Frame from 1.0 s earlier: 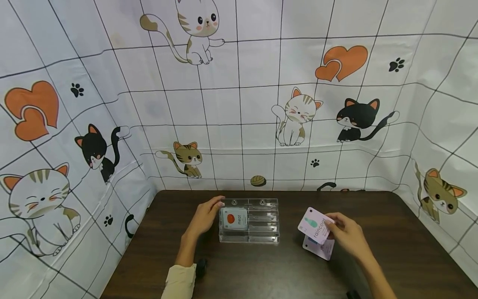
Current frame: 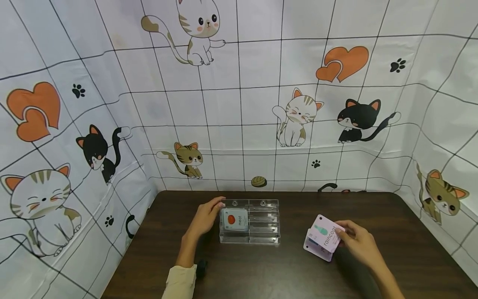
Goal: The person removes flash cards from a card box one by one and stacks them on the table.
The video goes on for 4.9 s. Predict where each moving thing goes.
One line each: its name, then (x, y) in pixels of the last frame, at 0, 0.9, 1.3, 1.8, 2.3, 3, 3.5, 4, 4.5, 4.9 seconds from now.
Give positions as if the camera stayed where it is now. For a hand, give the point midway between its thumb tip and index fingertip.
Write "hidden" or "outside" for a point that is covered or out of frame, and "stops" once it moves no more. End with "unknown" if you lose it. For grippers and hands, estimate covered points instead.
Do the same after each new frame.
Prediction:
pink raccoon flash card: (326, 233) (321, 237) (320, 239) (316, 244) stops
right hand: (336, 227) (332, 229) (330, 231) (333, 228) (328, 226) (309, 220) (295, 216) (286, 215) (276, 213) (269, 212)

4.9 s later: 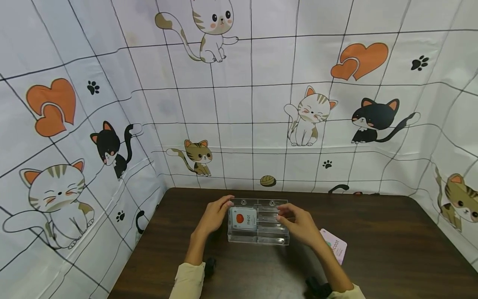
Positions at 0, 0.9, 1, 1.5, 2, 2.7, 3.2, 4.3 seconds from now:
pale green meat flash card: (244, 218) (244, 218) (244, 218) (245, 218) (246, 217) (248, 213) (251, 212) (268, 215)
right hand: (279, 213) (264, 212) (262, 212) (256, 213) (256, 212) (260, 207) (263, 206) (280, 207)

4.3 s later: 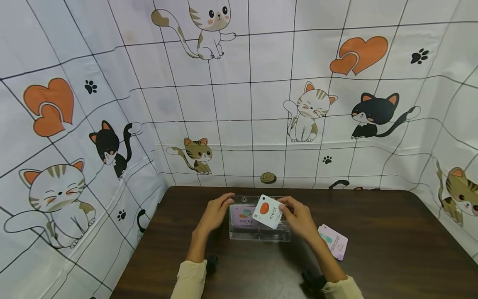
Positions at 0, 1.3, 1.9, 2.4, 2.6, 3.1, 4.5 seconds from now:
pale green meat flash card: (269, 212) (289, 215) (302, 217) (310, 218) (311, 219) (324, 222) (339, 239)
right hand: (281, 204) (301, 207) (314, 210) (322, 212) (324, 213) (336, 216) (349, 229)

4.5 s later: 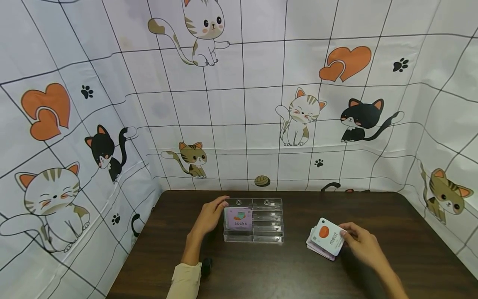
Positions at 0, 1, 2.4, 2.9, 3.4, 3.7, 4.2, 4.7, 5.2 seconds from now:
right hand: (341, 229) (333, 227) (303, 216) (293, 214) (283, 213) (277, 213) (270, 214) (263, 213) (254, 212)

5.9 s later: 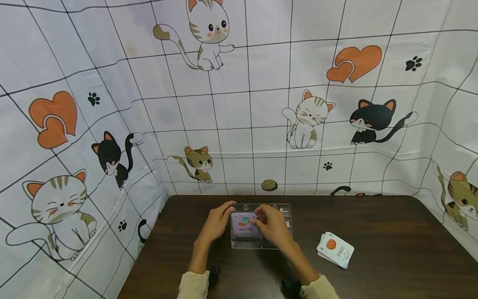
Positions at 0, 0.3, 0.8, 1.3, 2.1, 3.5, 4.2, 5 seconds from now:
purple socks flash card: (245, 224) (247, 223) (249, 218) (251, 218) (260, 223) (286, 225) (296, 227) (311, 229)
right hand: (256, 218) (258, 217) (261, 213) (263, 210) (271, 213) (298, 216) (309, 218) (324, 222)

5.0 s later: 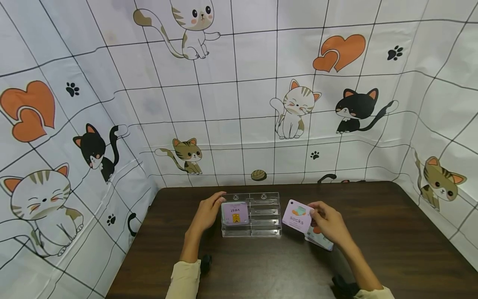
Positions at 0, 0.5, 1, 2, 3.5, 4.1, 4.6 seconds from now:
purple socks flash card: (298, 216) (306, 218) (313, 220) (321, 226) (321, 231) stops
right hand: (311, 209) (319, 212) (325, 213) (335, 219) (325, 216) (308, 213) (292, 211)

